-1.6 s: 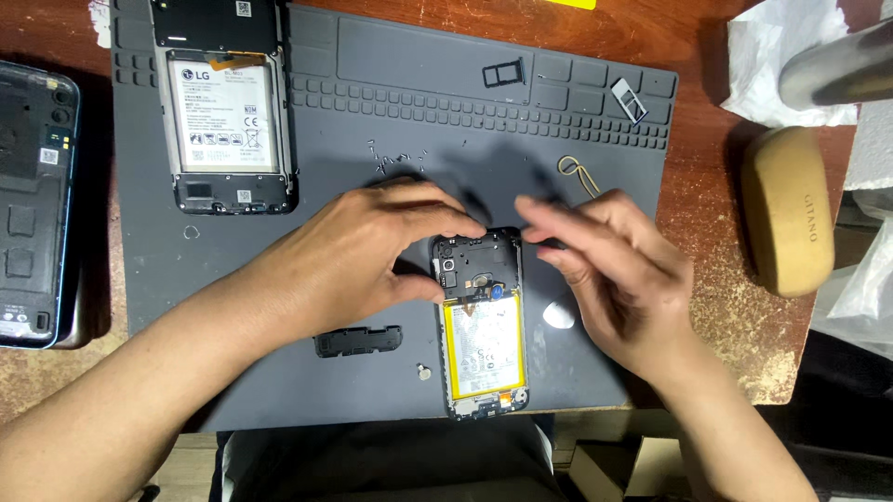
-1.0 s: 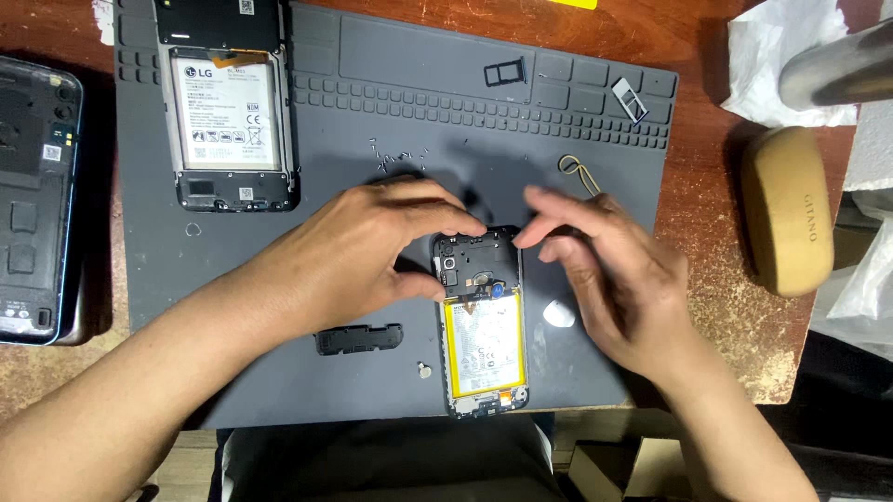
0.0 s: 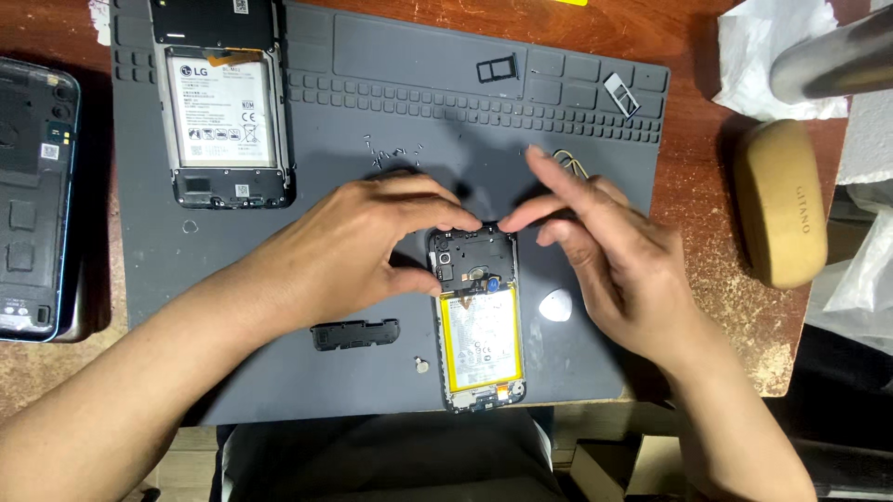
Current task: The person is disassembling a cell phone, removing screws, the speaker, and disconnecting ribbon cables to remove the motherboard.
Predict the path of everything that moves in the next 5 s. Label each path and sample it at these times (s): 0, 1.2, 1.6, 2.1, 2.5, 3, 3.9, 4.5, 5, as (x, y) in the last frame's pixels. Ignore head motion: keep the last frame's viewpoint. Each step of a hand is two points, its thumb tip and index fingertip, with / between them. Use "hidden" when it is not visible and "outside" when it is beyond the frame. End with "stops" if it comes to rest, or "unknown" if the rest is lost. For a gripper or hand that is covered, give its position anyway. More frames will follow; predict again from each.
opened phone with yellow-edged battery: (479, 318) (482, 321) (506, 309) (531, 273) (500, 217) (497, 215) (515, 234) (535, 288) (497, 289)
left hand: (437, 298)/(478, 227) (438, 330)/(463, 233) (473, 263)/(493, 221) (470, 204)/(489, 140) (338, 119)/(381, 53) (375, 136)/(410, 100) (397, 152)/(423, 131) (456, 219)/(464, 162) (462, 216)/(486, 173)
right hand: (549, 232)/(538, 163) (493, 371)/(525, 310) (520, 348)/(534, 293) (550, 329)/(523, 215) (467, 279)/(470, 182) (465, 267)/(475, 179) (484, 275)/(504, 186) (546, 323)/(502, 244) (552, 291)/(489, 279)

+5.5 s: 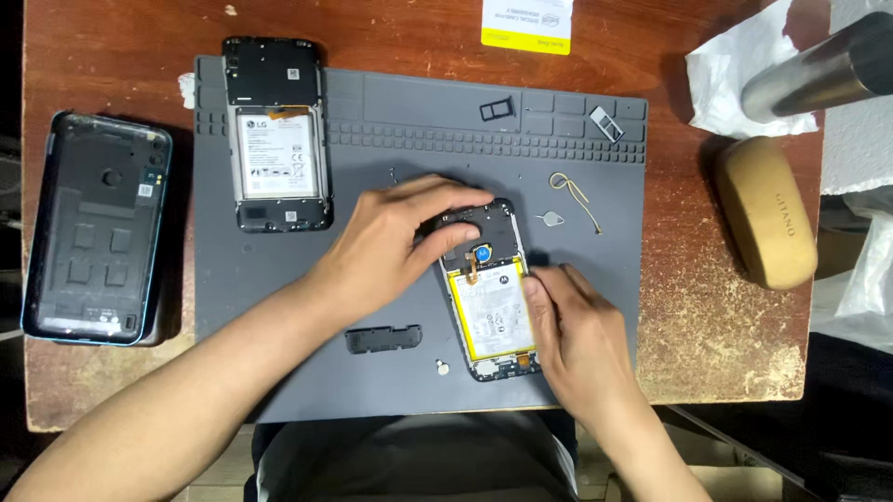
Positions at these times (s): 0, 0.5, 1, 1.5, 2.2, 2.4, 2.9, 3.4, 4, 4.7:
small black screwdriver: hidden hidden hidden (544, 286) (546, 273) (540, 278) (537, 271) (541, 262) (542, 263) (511, 281)
left hand: (475, 232)/(492, 196) (478, 261)/(497, 200) (481, 287)/(495, 220) (478, 297)/(500, 220) (481, 294)/(498, 220) (480, 295)/(498, 216) (483, 272)/(495, 207) (465, 268)/(488, 217) (439, 273)/(478, 217) (439, 275)/(476, 215)
right hand: (531, 286)/(522, 276) (542, 291)/(534, 273) (590, 275)/(584, 257) (550, 299)/(556, 270) (557, 288)/(555, 265) (544, 299)/(548, 274) (544, 281)/(537, 266) (547, 266)/(540, 253) (547, 268)/(539, 255) (520, 291)/(514, 268)

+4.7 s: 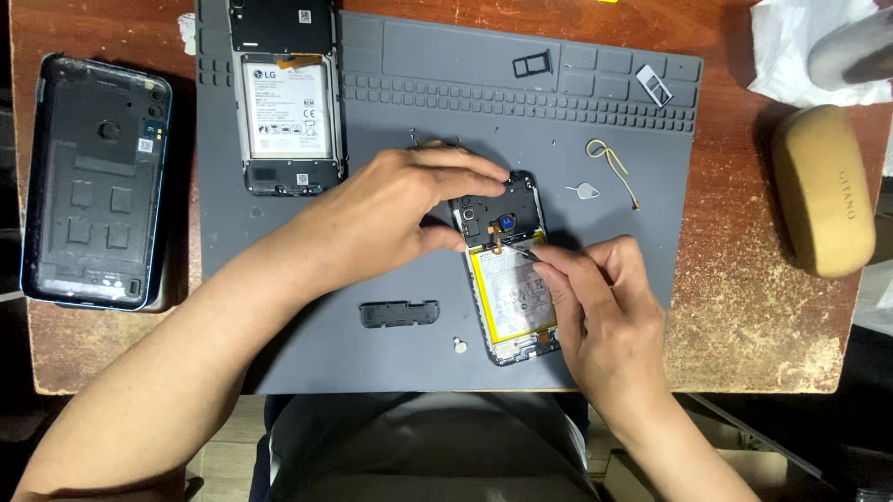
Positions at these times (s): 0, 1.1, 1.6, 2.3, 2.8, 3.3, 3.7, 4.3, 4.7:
small black screwdriver: (539, 259) (530, 270) (523, 280) (515, 279) (512, 277) (523, 275) (523, 285) (516, 282) (514, 280)
left hand: (461, 251)/(505, 186) (457, 250)/(503, 187) (457, 250)/(502, 188) (455, 247)/(493, 187) (454, 244)/(486, 191) (459, 247)/(478, 191) stops
right hand: (548, 271)/(543, 246) (535, 273)/(535, 255) (523, 284)/(525, 274) (513, 287)/(518, 273) (514, 286)/(516, 275) (525, 289)/(529, 275) (521, 294)/(523, 282) (511, 290)/(513, 278) (511, 285)/(514, 276)

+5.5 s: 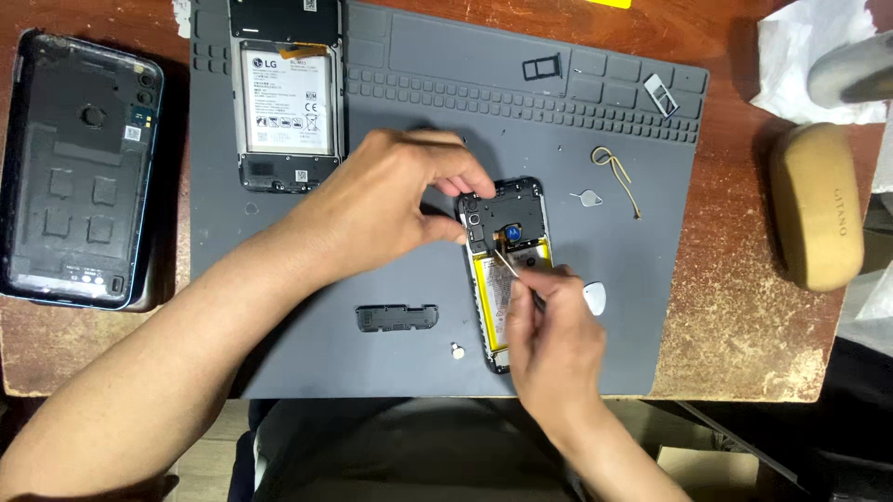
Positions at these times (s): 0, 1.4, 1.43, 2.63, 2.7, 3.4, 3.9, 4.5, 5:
small black screwdriver: (525, 283) (607, 247) stops
right hand: (523, 294)/(529, 277) (616, 245)/(629, 236) (613, 236)/(626, 227) (505, 269)/(499, 259) (505, 269)/(498, 259) (497, 274)/(499, 272) (487, 284)/(485, 280) (495, 282)/(490, 270) (481, 271)/(482, 280)

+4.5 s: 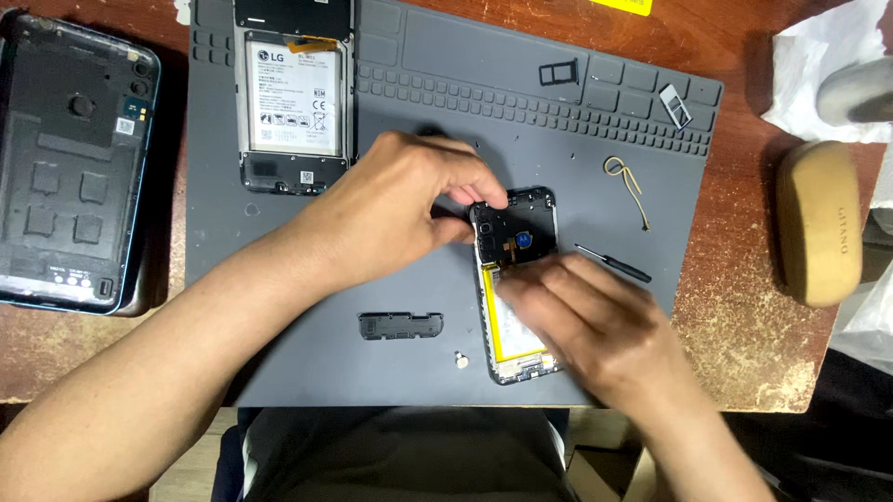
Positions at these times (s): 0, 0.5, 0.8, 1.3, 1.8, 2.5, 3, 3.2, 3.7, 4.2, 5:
opened phone with yellow-edged battery: (520, 284) (519, 286) (519, 284) (523, 283) (523, 283) (525, 285) (527, 279) (527, 280) (534, 282) (542, 286) (543, 280)
small black screwdriver: (615, 264) (615, 264) (615, 264) (615, 264) (615, 264) (615, 264) (615, 264) (615, 264) (615, 264) (591, 240) (604, 210)
left hand: (475, 242)/(503, 207) (471, 242)/(500, 207) (476, 259)/(507, 211) (487, 263)/(509, 207) (484, 261)/(507, 199) (488, 259)/(502, 193) (489, 257)/(506, 198) (488, 253)/(503, 204) (489, 246)/(517, 197) stops
right hand: (512, 297)/(506, 284) (496, 284)/(496, 294) (499, 274)/(496, 294) (516, 267)/(514, 286) (526, 271)/(522, 286) (567, 184)/(553, 175) (537, 173)/(525, 170) (537, 168)/(527, 169) (588, 205)/(582, 197) (588, 244)/(591, 237) (604, 221)/(605, 217)

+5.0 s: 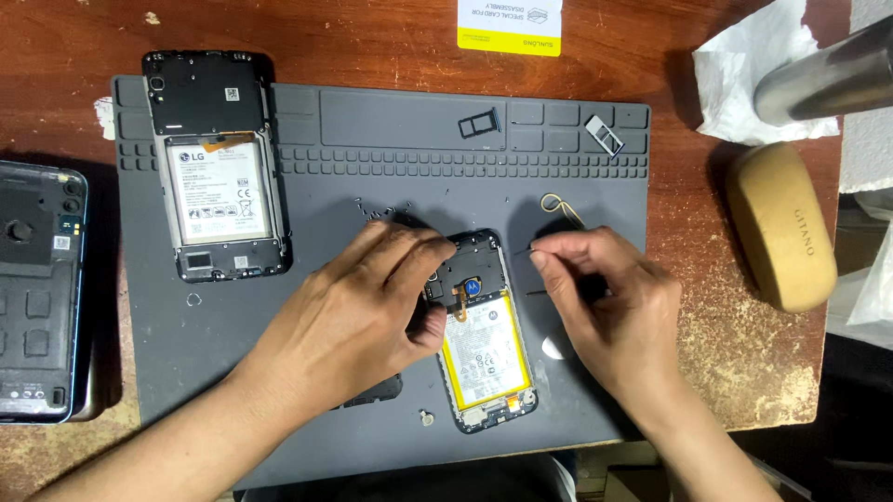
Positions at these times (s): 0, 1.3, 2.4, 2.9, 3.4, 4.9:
small black screwdriver: (534, 251) (536, 265) (490, 251) (473, 244) (462, 242) hidden
right hand: (538, 261)/(540, 256) (546, 283)/(549, 266) (492, 263)/(481, 247) (487, 257)/(489, 227) (491, 259)/(478, 216) (481, 268)/(470, 249)

